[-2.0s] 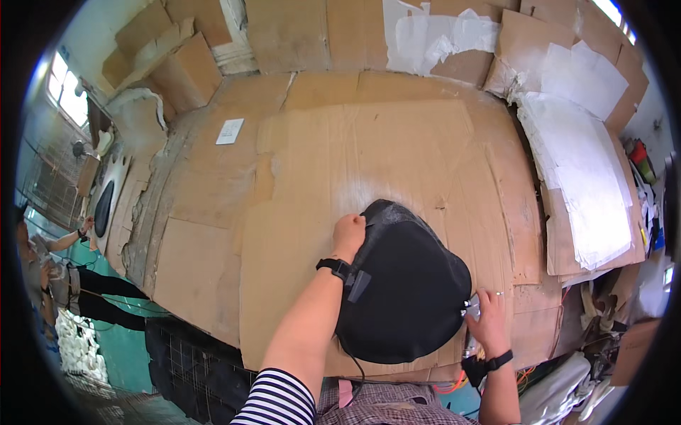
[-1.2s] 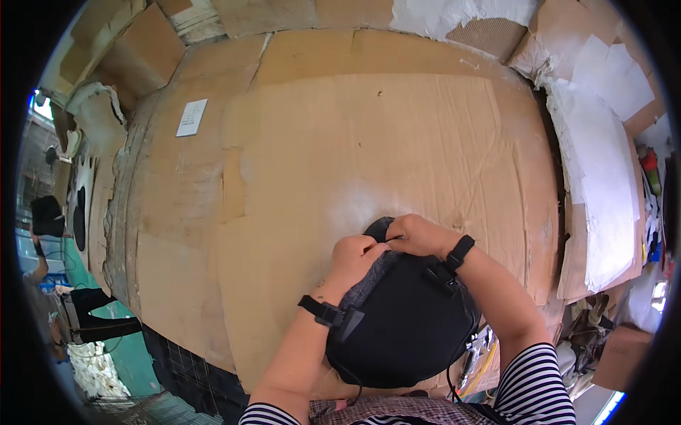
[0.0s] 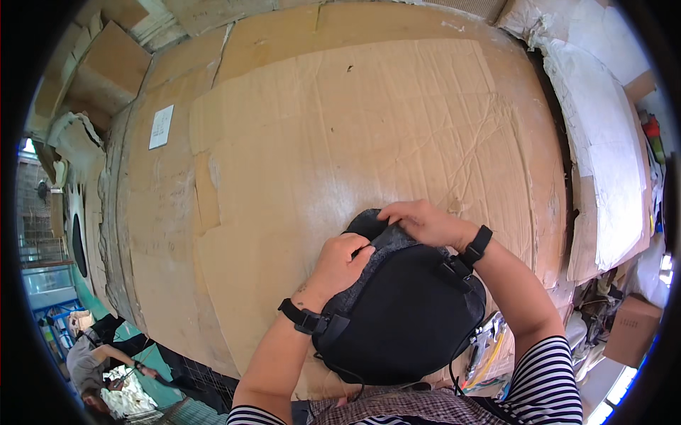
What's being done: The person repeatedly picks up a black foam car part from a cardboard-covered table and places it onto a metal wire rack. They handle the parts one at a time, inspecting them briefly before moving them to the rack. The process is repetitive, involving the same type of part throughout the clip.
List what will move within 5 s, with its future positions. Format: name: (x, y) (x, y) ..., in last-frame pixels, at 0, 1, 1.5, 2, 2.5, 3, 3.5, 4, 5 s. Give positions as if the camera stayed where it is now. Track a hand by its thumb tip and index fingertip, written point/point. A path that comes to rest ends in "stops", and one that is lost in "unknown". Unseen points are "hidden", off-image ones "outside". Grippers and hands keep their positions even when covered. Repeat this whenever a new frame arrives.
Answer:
left hand: (370, 248)/(367, 245) (378, 243)/(371, 250) (375, 253)/(372, 253) (370, 260)/(368, 255) (367, 253)/(367, 248) (370, 254)/(368, 250) (357, 246)/(357, 245) (370, 249)/(368, 241) (352, 244)/(351, 240)
right hand: (397, 225)/(385, 217) (384, 237)/(375, 234) (386, 239)/(368, 230) (386, 248)/(373, 239) (393, 225)/(381, 219) (395, 230)/(389, 231) (384, 241)/(388, 241) (381, 237)/(389, 245) (382, 249)/(378, 241)

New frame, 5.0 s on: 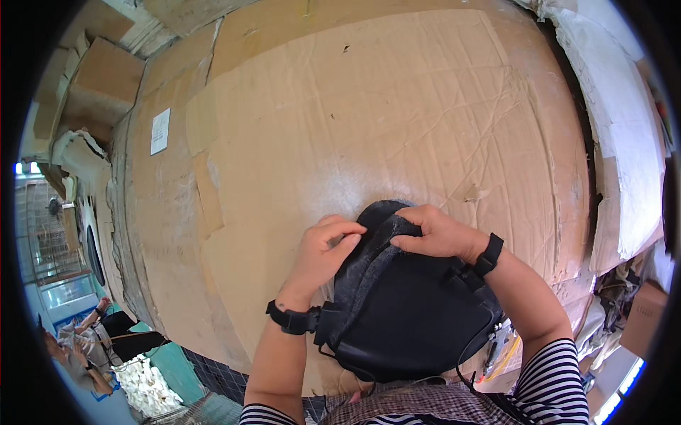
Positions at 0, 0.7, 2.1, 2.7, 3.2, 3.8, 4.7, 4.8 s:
black foam piece: (378, 228) (385, 227) (378, 234) (363, 246) (360, 249) (366, 217) hidden outside
left hand: (361, 241)/(360, 236) (379, 235)/(377, 227) (370, 230)/(362, 228) (350, 223)/(342, 212) (337, 215)/(333, 215) (321, 177)/(320, 175) unknown
right hand: (393, 245)/(390, 235) (392, 243)/(396, 235) (394, 234)/(386, 231) (365, 225)/(367, 214) (366, 220)/(373, 215) (362, 172)/(369, 166) unknown

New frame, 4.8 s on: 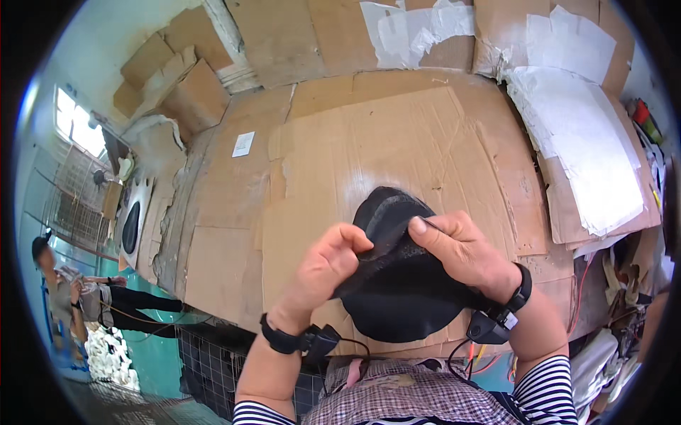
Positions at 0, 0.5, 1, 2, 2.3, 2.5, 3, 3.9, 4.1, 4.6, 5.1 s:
black foam piece: (399, 271) (444, 347) (418, 361) (422, 352) (415, 362) (415, 363) (425, 328) (411, 270) (411, 272) (407, 277) (407, 277)
metal spray gun: (473, 285) (473, 285) (473, 285) (473, 285) (473, 285) (473, 285) (485, 283) (508, 280) (534, 311) (538, 399) outside
left hand: (362, 256)/(370, 248) (419, 361)/(417, 316) (396, 358)/(396, 356) (408, 347)/(404, 325) (407, 357)/(401, 334) (405, 361)/(401, 339) (401, 323)/(405, 318) (422, 278)/(414, 251) (422, 268)/(410, 244) (254, 323)/(243, 315) (283, 338)/(271, 326)
right hand: (408, 222)/(409, 258) (463, 304)/(449, 327) (425, 360)/(428, 360) (441, 341)/(429, 324) (421, 342)/(412, 338) (419, 339)/(413, 338) (421, 288)/(421, 288) (502, 303)/(515, 270) (523, 328)/(526, 299) (525, 410)/(534, 380) outside/(535, 418)

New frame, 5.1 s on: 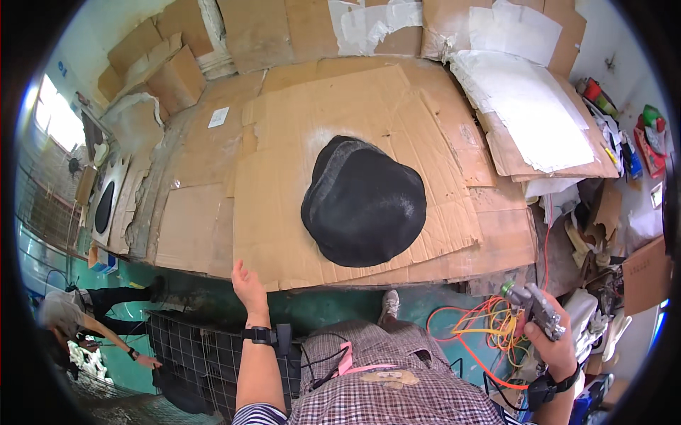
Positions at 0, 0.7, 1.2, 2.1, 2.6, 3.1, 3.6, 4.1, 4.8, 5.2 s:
black foam piece: (365, 205) (365, 205) (365, 205) (369, 206) (369, 205) (369, 204) (367, 204) (376, 184) (292, 145) (257, 193)
metal spray gun: (535, 308) (540, 309) (526, 278) (531, 292) (540, 295) (522, 298) (529, 281) (529, 266) (503, 276) (517, 307)
left hand: (253, 271)/(240, 260) (268, 270)/(264, 260) (295, 253)/(293, 246) (316, 225)/(313, 220) (318, 221)/(314, 225) (317, 216)/(314, 221) (331, 234)/(330, 231) (348, 190)/(344, 180) (251, 139)/(250, 126) (189, 193)/(190, 177)
right hand: (526, 325)/(527, 292) (526, 329)/(533, 291) (514, 295)/(518, 260) (523, 309)/(525, 279) (532, 311)/(535, 280) (514, 317)/(515, 282) (520, 300)/(521, 269) (524, 283)/(522, 253) (496, 293)/(496, 263) (511, 327)/(510, 295)

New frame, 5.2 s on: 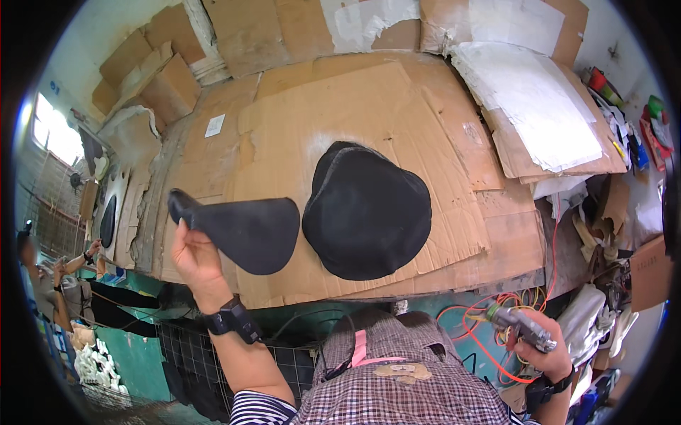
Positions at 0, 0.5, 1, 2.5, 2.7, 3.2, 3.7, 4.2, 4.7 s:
black foam piece: (247, 229) (217, 285) (195, 299) (220, 297) (219, 294) (229, 292) (224, 306) (243, 375) (280, 404)
metal spray gun: (521, 326) (519, 368) (504, 325) (508, 360) (526, 352) (501, 372) (514, 344) (435, 321) (372, 348)
left hand: (182, 224)/(182, 207) (150, 275)/(149, 257) (151, 293)/(147, 275) (171, 291)/(174, 277) (171, 289)/(174, 274) (176, 287)/(177, 276) (175, 312)/(174, 303) (235, 401)/(215, 390) (271, 421)/(258, 420)
right hand: (514, 349)/(515, 316) (505, 387)/(512, 352) (487, 348)/(503, 302) (493, 380)/(504, 343) (508, 374)/(519, 338) (490, 391)/(503, 353) (504, 367)/(509, 327) (441, 343)/(424, 307) (382, 366)/(366, 343)

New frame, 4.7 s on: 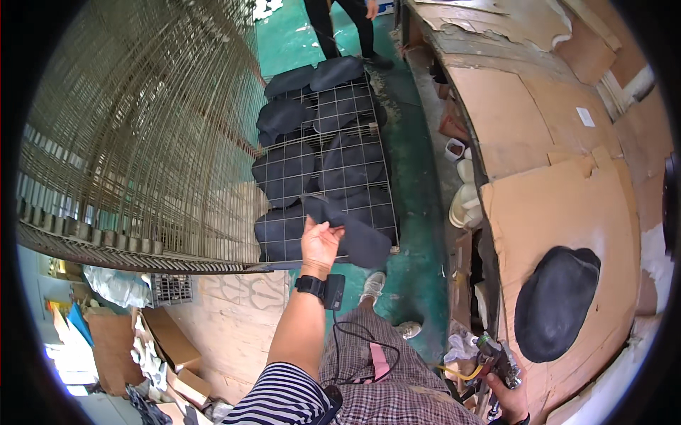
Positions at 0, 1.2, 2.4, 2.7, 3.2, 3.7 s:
black foam piece: (349, 232) (292, 236) stops
black foam piece: (554, 305) (554, 305) (575, 268) (466, 254) (387, 188) (360, 227)
metal spray gun: (500, 361) (493, 423) (499, 415) (494, 391) (470, 364) (454, 354)
left hand: (326, 223)/(320, 205) (518, 265)/(518, 262) (580, 250)/(588, 248) (442, 223)/(452, 215) (376, 193)/(375, 190) (343, 269)/(333, 269)
right hand: (487, 377)/(496, 350) outside/(495, 414) (486, 421)/(502, 409) (482, 401)/(497, 383) (457, 377)/(470, 355) (447, 368)/(455, 348)

